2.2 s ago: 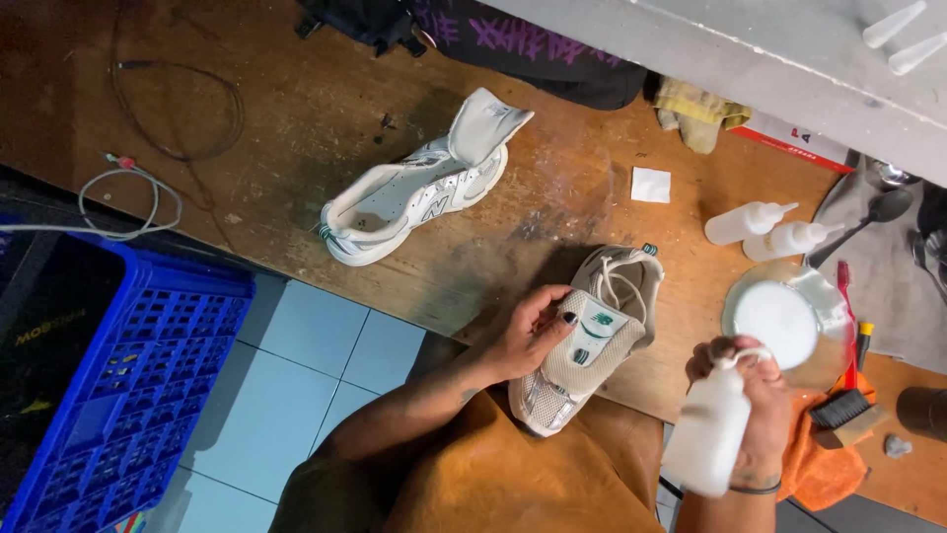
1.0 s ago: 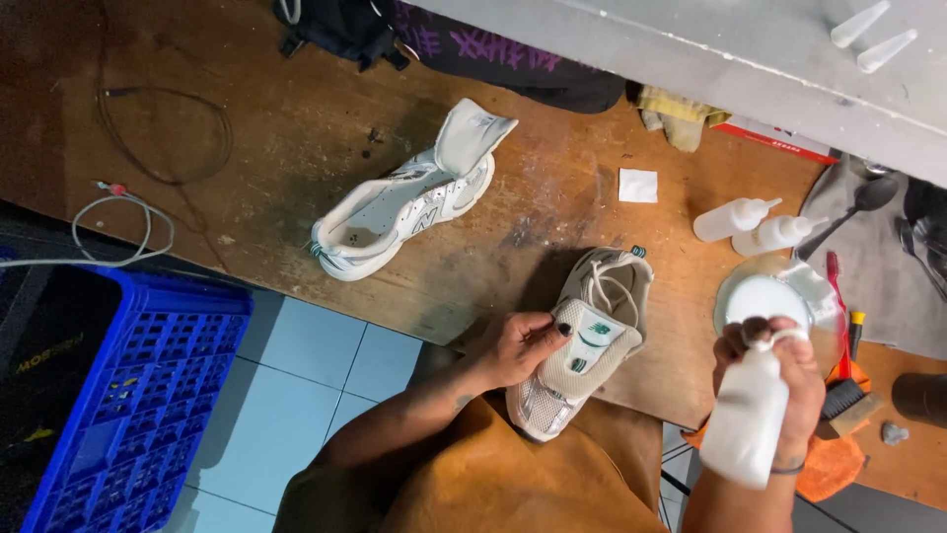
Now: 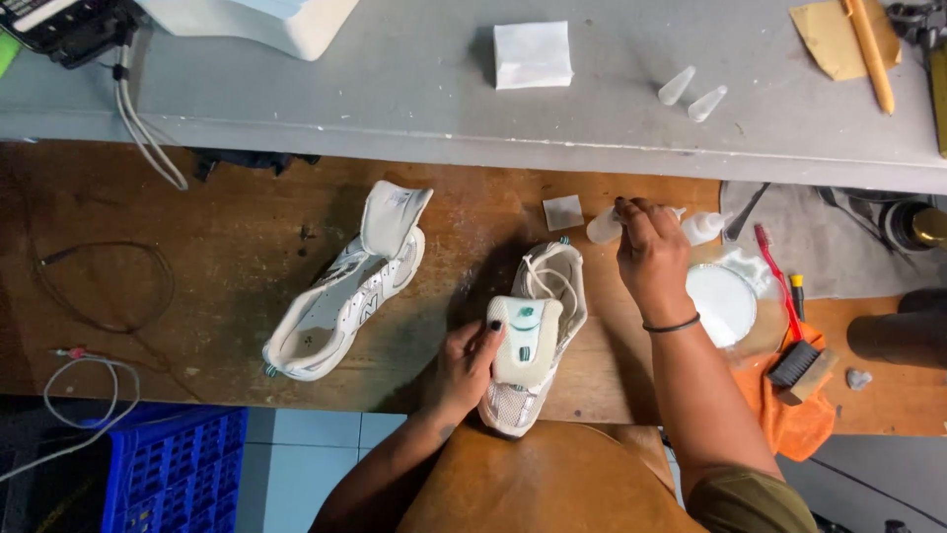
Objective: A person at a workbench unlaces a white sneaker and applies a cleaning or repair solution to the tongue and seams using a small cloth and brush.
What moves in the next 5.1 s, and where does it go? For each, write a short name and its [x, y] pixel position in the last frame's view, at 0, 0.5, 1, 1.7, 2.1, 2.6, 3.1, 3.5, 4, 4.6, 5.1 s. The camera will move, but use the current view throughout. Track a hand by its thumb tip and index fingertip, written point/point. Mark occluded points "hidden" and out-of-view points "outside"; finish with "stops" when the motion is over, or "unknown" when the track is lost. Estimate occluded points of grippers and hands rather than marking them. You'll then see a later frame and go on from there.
white sneaker with loose laces: [533, 338] [551, 326] [563, 333] [565, 329] stops
small crumpled white cloth: hidden [616, 341] [577, 369] [574, 373] [572, 375] [640, 424] [626, 427] [608, 417] [588, 392] stops
left hand: [501, 330]/[508, 350] [535, 338]/[526, 372] [555, 350]/[551, 383] [561, 347]/[554, 382] [559, 346]/[555, 382] [554, 346]/[546, 382] [554, 343]/[548, 367] [551, 353]/[549, 363] [566, 367]/[565, 381] [561, 371]/[560, 389] [567, 379]/[562, 393]
right hand: [634, 214]/[624, 213] [612, 335]/[613, 330] [583, 388]/[575, 381] [572, 397]/[572, 393] [576, 403]/[574, 397] [662, 429]/[658, 429] [645, 428]/[643, 430] [615, 425]/[627, 414] [594, 395]/[596, 393] stops

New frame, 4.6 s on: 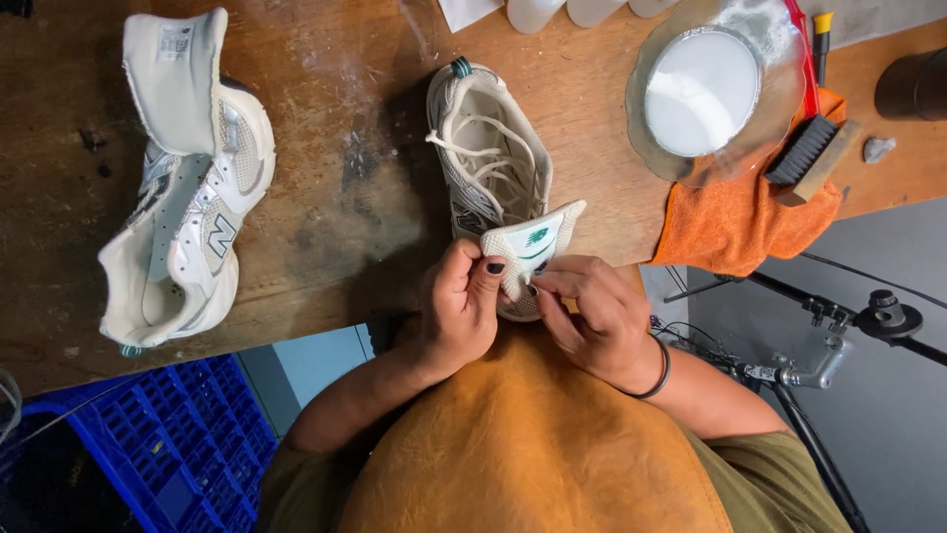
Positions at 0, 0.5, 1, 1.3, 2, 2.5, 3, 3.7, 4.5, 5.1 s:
left hand: [493, 255]/[498, 274] [503, 262]/[502, 277] [506, 262]/[505, 273] [505, 260]/[505, 271] [493, 256]/[503, 265] [510, 257]/[512, 279] [498, 258]/[503, 286] stops

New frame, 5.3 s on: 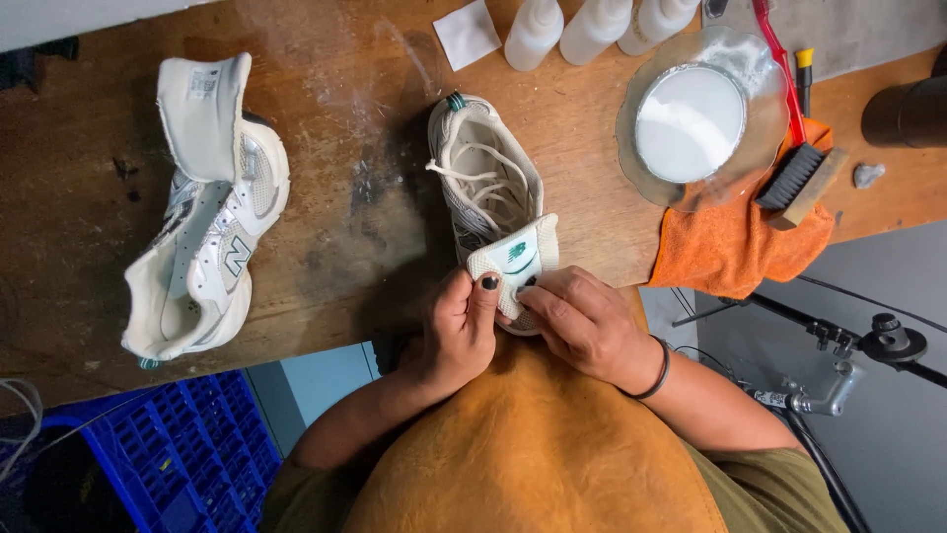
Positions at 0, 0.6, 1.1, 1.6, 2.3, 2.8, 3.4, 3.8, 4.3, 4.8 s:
small crumpled white cloth: [519, 295] [515, 285] [514, 289] [526, 284] [523, 294] [517, 279] [515, 291] [541, 276] [513, 286] [518, 283]
left hand: [491, 275]/[500, 301] [489, 264]/[494, 276] [483, 264]/[494, 282] [481, 262]/[490, 268] [493, 268]/[494, 287] [493, 261]/[493, 286] [481, 253]/[486, 270] [489, 262]/[494, 279] [492, 265]/[490, 284] [493, 271]/[490, 290]
right hand: [532, 297]/[522, 291] [522, 288]/[519, 285] [526, 289]/[520, 290] [534, 288]/[532, 285] [530, 295]/[524, 294] [531, 290]/[523, 289] [525, 291]/[518, 289] [552, 276]/[544, 278] [529, 284]/[517, 283] [538, 283]/[521, 281]

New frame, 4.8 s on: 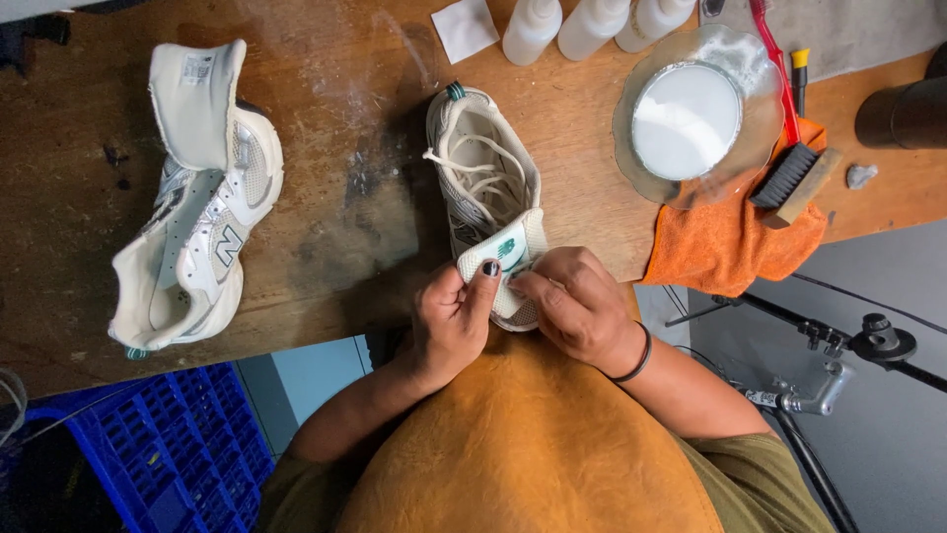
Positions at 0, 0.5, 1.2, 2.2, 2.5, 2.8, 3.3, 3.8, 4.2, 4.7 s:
small crumpled white cloth: [515, 280] [520, 285] [537, 269] hidden hidden hidden [657, 200] [631, 221] [637, 215] [600, 226]
left hand: [490, 269]/[487, 288] [487, 269]/[486, 287] [480, 264]/[482, 279] outside outside outside outside outside outside outside
right hand: [535, 280]/[518, 278] [538, 276]/[523, 276] [558, 261]/[544, 264] unknown

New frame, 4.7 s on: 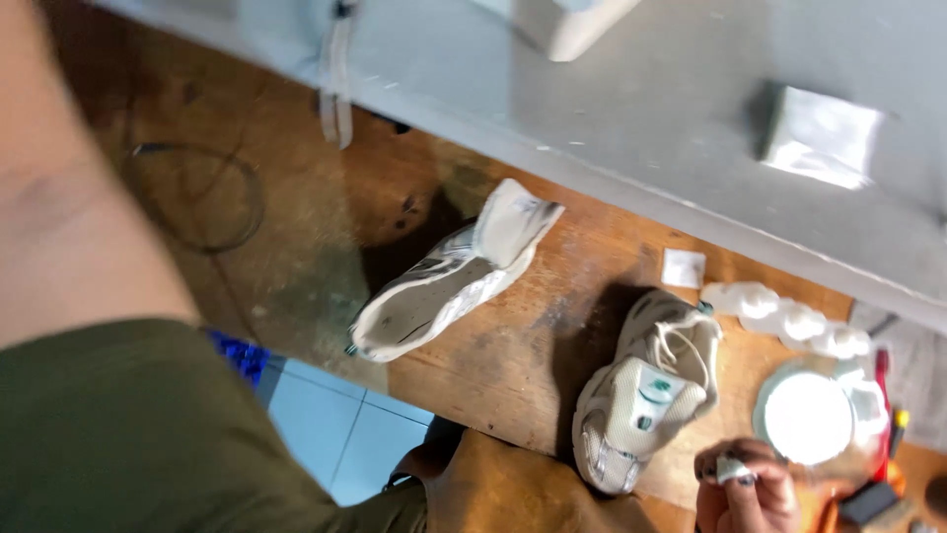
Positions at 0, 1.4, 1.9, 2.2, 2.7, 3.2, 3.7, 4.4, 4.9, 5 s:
small crumpled white cloth: [732, 471] [712, 479] [699, 471] [691, 464] [675, 472] [671, 473] [668, 476] [679, 478] [667, 477] [672, 480]
left hand: [313, 175]/[272, 158] [588, 334]/[585, 302] [655, 415]/[638, 421] [655, 415]/[631, 439] [663, 435]/[647, 459] [661, 438]/[643, 459] [662, 440]/[644, 463] [650, 435]/[637, 459] [661, 444]/[645, 473] [664, 445]/[647, 475]
right hand: [737, 476]/[739, 471] [708, 483]/[718, 474] [696, 469]/[697, 461] [695, 470]/[700, 465] [689, 476]/[673, 474] [690, 486]/[669, 479] [683, 490]/[663, 477] [702, 488]/[678, 484] [686, 492]/[668, 485] [691, 491]/[672, 483]

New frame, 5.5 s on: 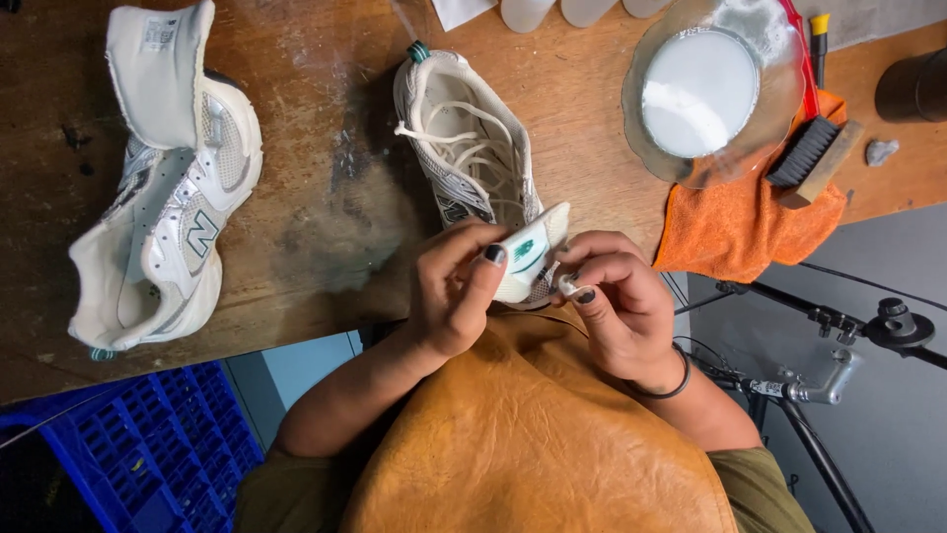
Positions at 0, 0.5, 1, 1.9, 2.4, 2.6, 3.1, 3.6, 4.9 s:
white sneaker with loose laces: [475, 178] [478, 178] [477, 179] [484, 179] [494, 178] stops
small crumpled white cloth: [570, 286] [567, 264] [550, 258] [572, 303] [568, 299] [565, 304] [566, 306] [568, 302] [581, 292]
left hand: [494, 249]/[518, 246] [504, 253]/[516, 267] [507, 249]/[506, 286] [530, 263]/[522, 296] [553, 271]/[543, 306] [549, 271]/[542, 302] [551, 276]/[543, 306] [552, 276]/[544, 307] [553, 274]/[559, 277]
right hand: [587, 283]/[577, 289] [571, 263]/[578, 258] [568, 253]/[554, 264] [582, 292]/[583, 284] [578, 292]/[581, 287] [573, 298]/[576, 293] [574, 298]/[577, 295] [578, 290]/[579, 290] [588, 291]/[595, 289]

